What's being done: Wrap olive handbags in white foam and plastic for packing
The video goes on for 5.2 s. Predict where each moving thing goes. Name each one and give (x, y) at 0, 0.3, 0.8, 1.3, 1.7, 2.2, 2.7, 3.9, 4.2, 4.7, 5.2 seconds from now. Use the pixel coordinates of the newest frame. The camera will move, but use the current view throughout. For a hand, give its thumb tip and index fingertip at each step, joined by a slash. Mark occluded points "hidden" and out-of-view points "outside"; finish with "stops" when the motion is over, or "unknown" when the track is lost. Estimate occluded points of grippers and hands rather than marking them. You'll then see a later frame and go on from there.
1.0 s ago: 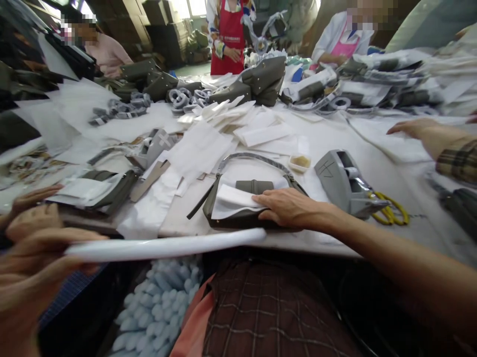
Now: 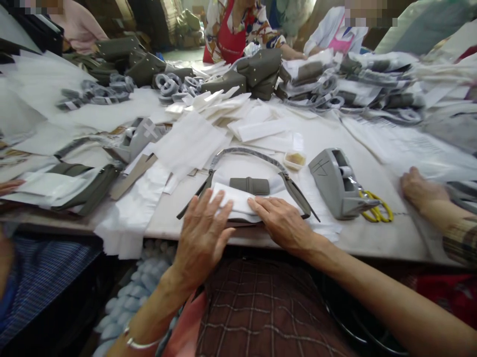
olive handbag with white foam padding: (252, 196) (250, 198) (250, 202) (248, 197) (249, 197) (235, 195) (234, 191) (237, 185) (234, 184) (227, 171) (229, 181)
white foam tube: (213, 228) (205, 225) (205, 225) hidden hidden hidden (225, 213) (235, 210) (234, 205) (233, 185) (240, 200)
translucent plastic strip: hidden hidden hidden hidden hidden hidden (316, 208) (309, 204) (312, 218) (290, 228) (280, 242)
left hand: (226, 224)/(228, 204) (244, 215)/(253, 202) (244, 224)/(252, 208) (244, 215)/(252, 202) (247, 211)/(254, 198) (245, 205)/(252, 192) (230, 205)/(243, 195) (225, 202)/(235, 189) (225, 200)/(229, 186) (218, 189)/(210, 175) (222, 198)/(228, 183)
right hand: (262, 214)/(249, 203) (259, 216)/(248, 206) (261, 217)/(253, 211) (262, 214)/(252, 202) (259, 222)/(255, 198) (255, 208)/(239, 188) (288, 156)/(287, 144) (301, 181)/(302, 185) (295, 189)/(295, 191) (265, 198)/(265, 184) (283, 192)/(277, 192)

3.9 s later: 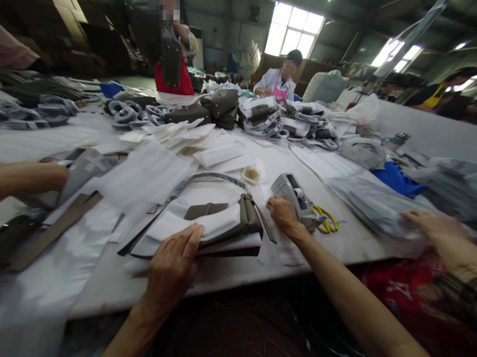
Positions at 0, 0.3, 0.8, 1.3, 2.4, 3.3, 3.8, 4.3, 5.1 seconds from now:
olive handbag with white foam padding: (205, 224) (202, 223) (195, 210) (199, 221) (204, 225) (197, 231) (196, 232) (201, 229) (200, 231)
white foam tube: (205, 249) (204, 242) (202, 220) (211, 236) (171, 268) stops
translucent plastic strip: (277, 226) (281, 241) (264, 258) (256, 276) (243, 242) (230, 234) (230, 235) (232, 224) (235, 232)
left hand: (193, 243)/(203, 227) (192, 241)/(196, 225) (184, 230)/(174, 215) (190, 239)/(195, 222) (210, 247)/(218, 231) (208, 258)/(214, 239) (223, 257)/(225, 237) (225, 255)/(232, 238) (226, 255)/(234, 239)
right hand: (268, 204)/(269, 207) (263, 213)/(263, 215) (237, 227)/(235, 212) (253, 219)/(247, 219) (229, 199)/(231, 197) (227, 228)/(227, 233) (226, 238)/(229, 244) (219, 208)/(218, 209) (248, 236)/(245, 236)

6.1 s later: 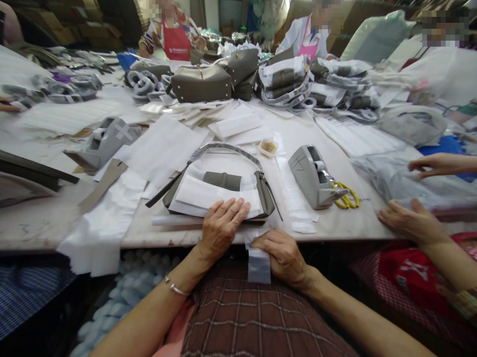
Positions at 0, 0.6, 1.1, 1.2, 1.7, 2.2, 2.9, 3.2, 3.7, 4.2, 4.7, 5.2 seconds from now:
translucent plastic strip: (256, 243) (253, 211) (253, 205) (253, 205) (255, 208) (256, 211) (251, 199) (250, 196) (251, 196) stops
piece of clear tape: hidden hidden hidden hidden hidden hidden hidden hidden hidden hidden (336, 181) (350, 176)
left hand: (240, 217)/(250, 206) (239, 219)/(248, 209) (245, 216)/(248, 212) (246, 214)/(249, 213) (245, 217)/(250, 216) (244, 218)/(248, 219) (245, 213)/(246, 216) (246, 213)/(249, 210) (257, 221)/(256, 207) stops
right hand: (262, 246)/(252, 249) (257, 212)/(246, 213) (255, 213)/(247, 208) (254, 213)/(248, 208) (255, 163)/(248, 150) (250, 194)/(243, 185) (246, 196)/(245, 200) (246, 195)/(247, 197) (247, 190)/(252, 193) (255, 182)/(257, 181) (340, 180)/(340, 187) (354, 178)/(354, 180)

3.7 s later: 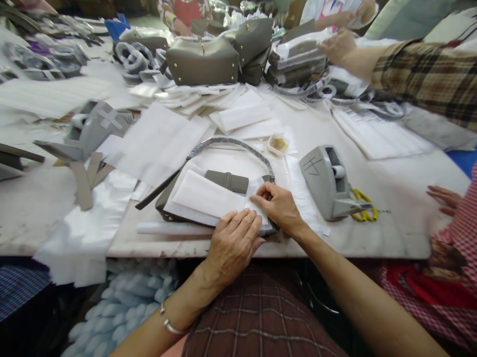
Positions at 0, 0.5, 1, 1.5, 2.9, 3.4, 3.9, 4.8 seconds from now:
olive handbag with white foam padding: (218, 199) (217, 203) (218, 202) (216, 202) (216, 199) (216, 198) (219, 200) (245, 203)
translucent plastic strip: (257, 203) (257, 202) (261, 204) (261, 204) (256, 204) (256, 205) (254, 198) (280, 196)
piece of clear tape: hidden hidden (359, 191) (382, 190) (250, 192) hidden hidden hidden
left hand: (263, 237)/(263, 219) (262, 236)/(265, 221) (261, 234)/(266, 221) (261, 236)/(266, 221) (256, 235)/(263, 221) (257, 235)/(263, 220) (248, 237)/(253, 219) (210, 197)/(204, 186)
right hand: (252, 196)/(258, 200) (262, 187)/(265, 186) (366, 191)/(362, 199) (389, 194)/(386, 194) (248, 196)/(247, 184) (251, 193)/(253, 197) (228, 239)/(223, 207) (224, 232)/(215, 199)

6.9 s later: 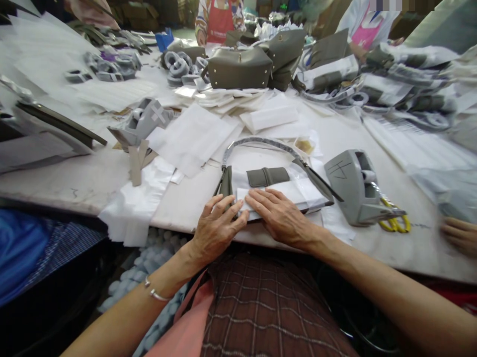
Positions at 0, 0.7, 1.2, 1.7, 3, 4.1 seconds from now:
left hand: (241, 220)/(249, 214) (243, 223)/(254, 210) (244, 218)/(254, 204) (241, 209)/(254, 195) (236, 215)/(246, 205) (235, 216)/(244, 205)
right hand: (261, 216)/(246, 202) (259, 216)/(253, 194) (256, 226)/(254, 199) (256, 202)/(251, 194) (323, 183)/(320, 184) (333, 241)/(328, 242)

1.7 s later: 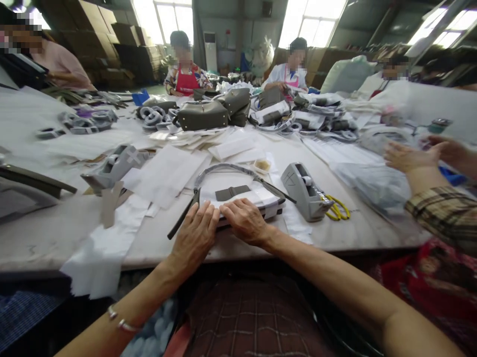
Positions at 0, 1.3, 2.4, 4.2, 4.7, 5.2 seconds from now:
olive handbag with white foam padding: (237, 203) (230, 209) (232, 209) (219, 204) (221, 193) (226, 180)
translucent plastic strip: (265, 197) (260, 202) (258, 203) (238, 186) (231, 179) (228, 170)
translucent plastic strip: hidden (296, 223) (285, 220) (200, 223) (191, 246) (178, 239)
left hand: (212, 225)/(220, 210) (209, 232)/(216, 222) (208, 234)/(214, 222) (190, 235)/(196, 218) (188, 232)/(177, 216) (183, 230)/(167, 216)
right hand: (224, 217)/(221, 212) (281, 192)/(280, 193) (286, 235)/(284, 237) (221, 217)/(211, 214) unknown

